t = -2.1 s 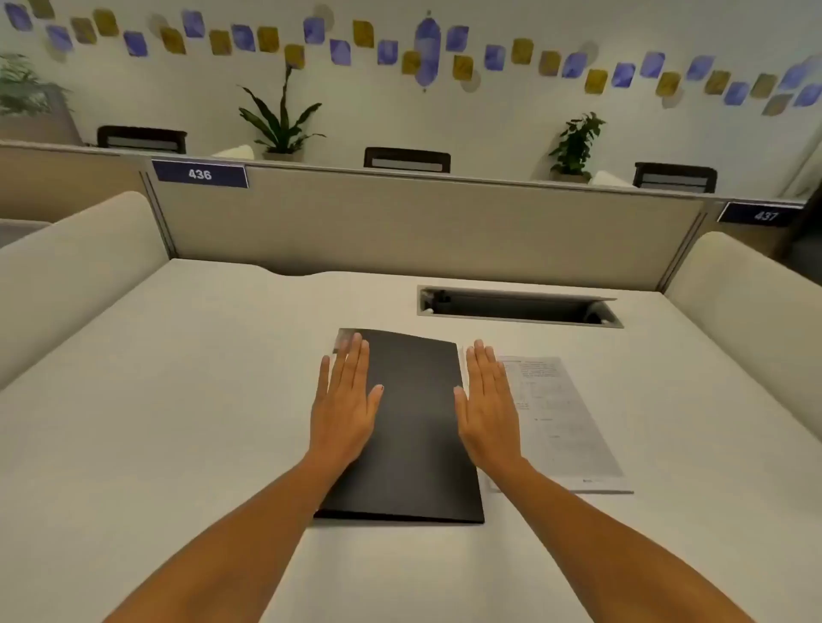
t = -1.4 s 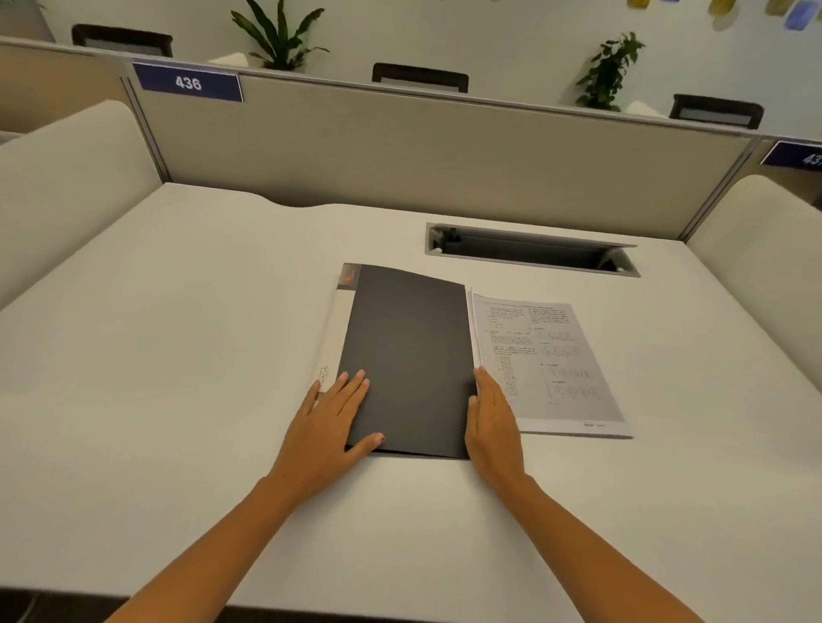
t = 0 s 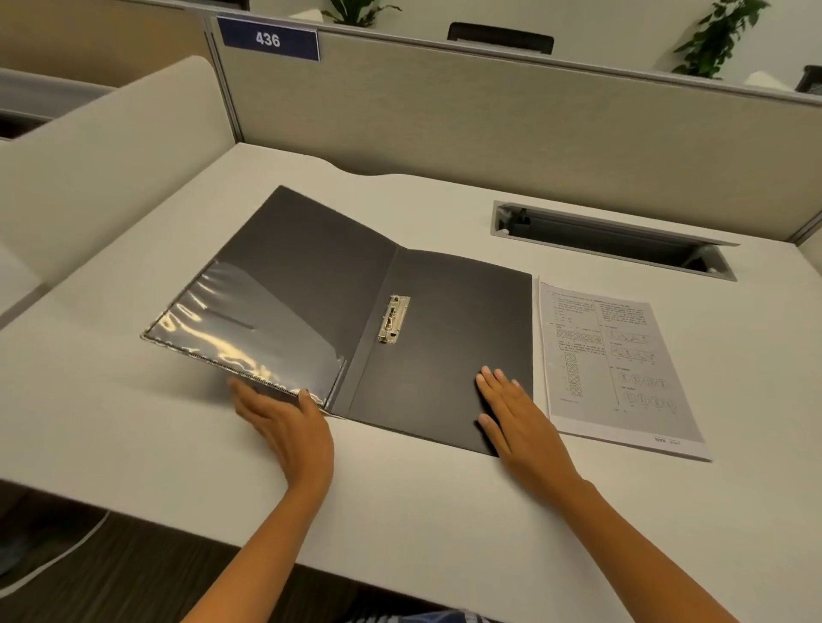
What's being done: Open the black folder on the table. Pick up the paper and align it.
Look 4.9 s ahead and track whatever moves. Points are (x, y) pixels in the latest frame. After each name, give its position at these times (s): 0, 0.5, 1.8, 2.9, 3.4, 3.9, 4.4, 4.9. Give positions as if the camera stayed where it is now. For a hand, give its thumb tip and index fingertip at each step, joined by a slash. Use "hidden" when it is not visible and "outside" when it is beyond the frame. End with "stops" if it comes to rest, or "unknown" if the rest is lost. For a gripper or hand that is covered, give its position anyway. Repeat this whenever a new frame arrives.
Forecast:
left hand: (306, 390)/(239, 378) (336, 355)/(329, 326) (384, 329)/(358, 285) (396, 263)/(403, 283) (400, 271)/(400, 276) (374, 297)/(377, 284) (396, 321)/(400, 296) (469, 377)/(455, 341)
right hand: (480, 415)/(483, 372) (475, 388)/(475, 371) (417, 331)/(438, 303) (416, 330)/(438, 302) (415, 330)/(437, 302) (415, 330)/(435, 300) (480, 346)/(480, 331) (611, 425)/(614, 404)

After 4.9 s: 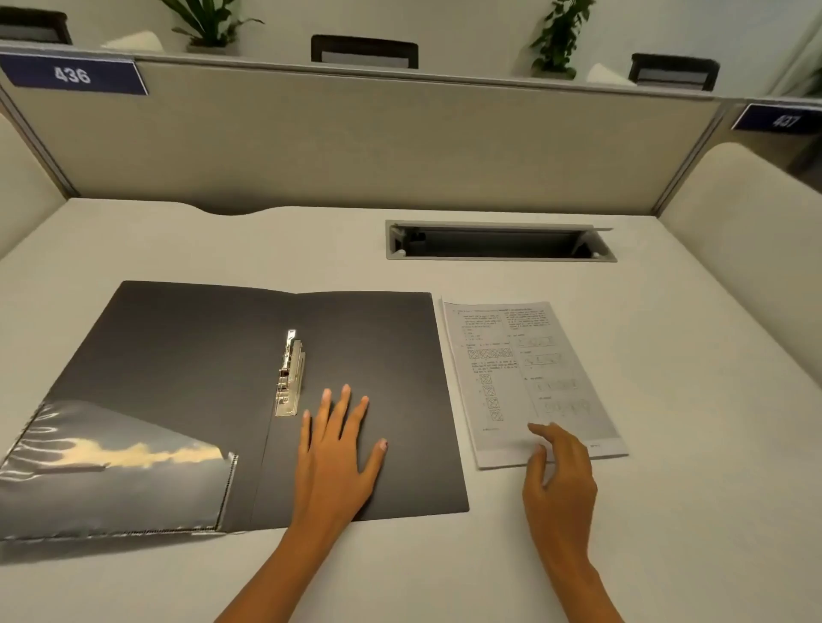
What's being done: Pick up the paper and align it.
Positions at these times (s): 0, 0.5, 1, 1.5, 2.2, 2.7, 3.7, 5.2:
stack of printed paper: (524, 378) (524, 378) (523, 378) (525, 379) (526, 376) (480, 320) (400, 336) (352, 317)
left hand: (385, 437)/(364, 395) (430, 426)/(419, 383) (491, 433)/(477, 377) (489, 435)/(477, 378) (488, 436)/(476, 380) (385, 328)/(389, 329) (297, 348)/(309, 338) (192, 365)/(192, 341)
right hand: (536, 450)/(534, 427) (606, 415)/(615, 391) (588, 388)/(614, 393) (569, 387)/(599, 395) (598, 376)/(599, 369) (576, 326)/(578, 311) (478, 363)/(471, 357) (473, 338)/(477, 323)

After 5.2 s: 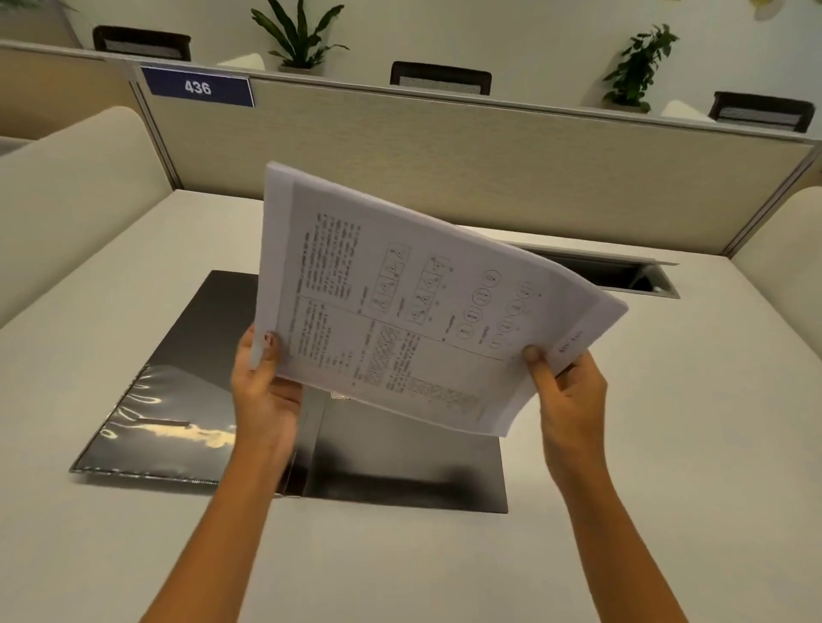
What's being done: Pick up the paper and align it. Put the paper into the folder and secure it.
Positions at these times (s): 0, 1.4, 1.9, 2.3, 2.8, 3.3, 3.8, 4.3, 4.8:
stack of printed paper: (417, 312) (417, 373) (408, 356) (408, 311) (423, 332) (462, 348) (431, 369) (418, 371) (416, 372)
left hand: (279, 334)/(279, 314) (298, 371)/(310, 377) (301, 269)/(323, 273) (336, 270)/(237, 219) (335, 358)/(348, 346) (317, 356)/(332, 347) (327, 387)/(324, 370) stops
right hand: (530, 346)/(536, 332) (508, 400)/(519, 383) (496, 344)/(496, 307) (511, 351)/(490, 351) (488, 387)/(481, 379) (525, 373)/(511, 374) (489, 373)/(477, 375) (470, 363)/(465, 368) (472, 367)/(482, 365)

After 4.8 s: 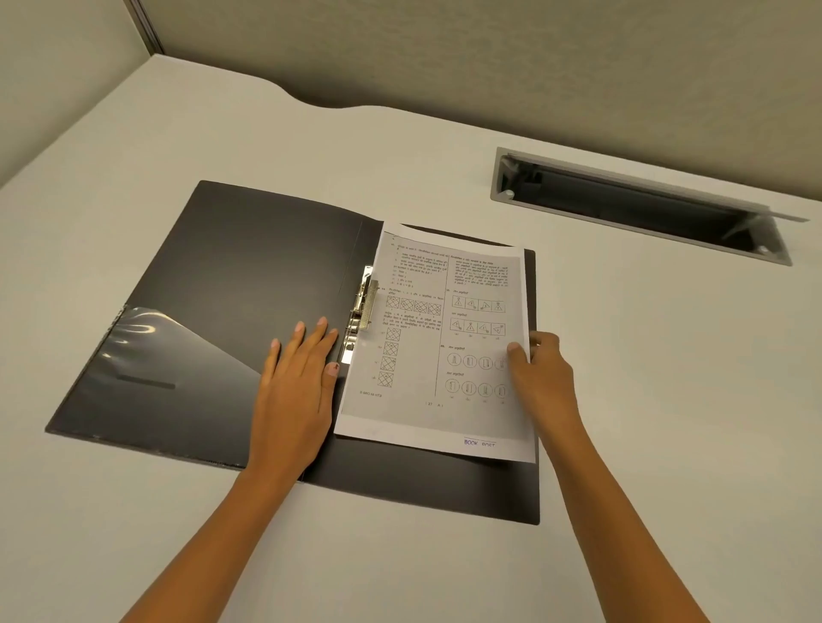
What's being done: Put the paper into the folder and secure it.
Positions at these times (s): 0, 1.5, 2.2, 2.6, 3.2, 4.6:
left hand: (338, 359)/(331, 332) (333, 357)/(331, 331) (331, 357)/(331, 330) (328, 369)/(324, 338) (360, 441)/(330, 372) (359, 435)/(331, 370)
right hand: (513, 340)/(524, 335) (521, 365)/(532, 349) (516, 355)/(525, 339) (528, 370)/(544, 346) (524, 441)/(539, 405) (520, 256)/(526, 237)

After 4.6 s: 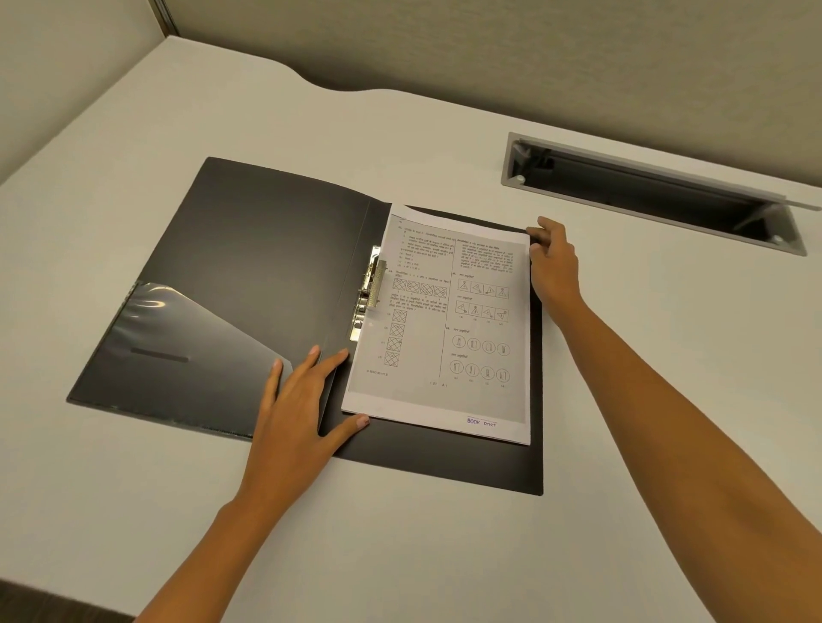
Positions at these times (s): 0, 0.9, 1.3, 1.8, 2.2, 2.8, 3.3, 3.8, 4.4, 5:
left hand: (368, 410)/(341, 347) (367, 410)/(340, 346) (368, 411)/(341, 346) (369, 408)/(342, 346) (368, 412)/(343, 351) (362, 263)/(373, 238) (354, 271)/(348, 271) (358, 300)/(342, 311) (349, 318)/(337, 336) (351, 318)/(337, 334)
right hand: (530, 240)/(536, 222) (526, 244)/(531, 224) (513, 245)/(530, 219) (419, 292)/(444, 254) (412, 296)/(439, 258) stops

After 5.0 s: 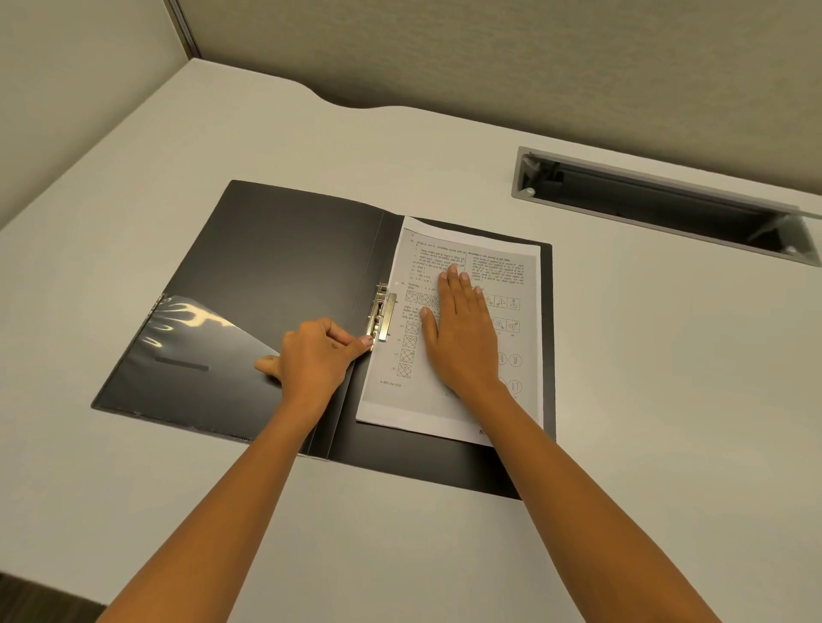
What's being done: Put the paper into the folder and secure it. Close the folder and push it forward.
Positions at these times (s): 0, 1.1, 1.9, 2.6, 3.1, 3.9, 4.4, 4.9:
black folder: (351, 324) (342, 346) (434, 385) (472, 379) (469, 372) (467, 366) (477, 351) (483, 197)
left hand: (365, 327)/(351, 342) (227, 440)/(158, 448) (336, 459)/(327, 412) (355, 486)/(402, 456) (405, 444)/(396, 390) (408, 444)/(396, 388) (353, 400)/(340, 362) (349, 261)/(356, 250)
right hand: (425, 308)/(448, 272) (427, 418)/(433, 371) (432, 427)/(430, 387) (622, 497)/(604, 473) (564, 458)/(560, 488) (548, 442)/(550, 426) (554, 450)/(558, 421) (561, 305)/(567, 281)

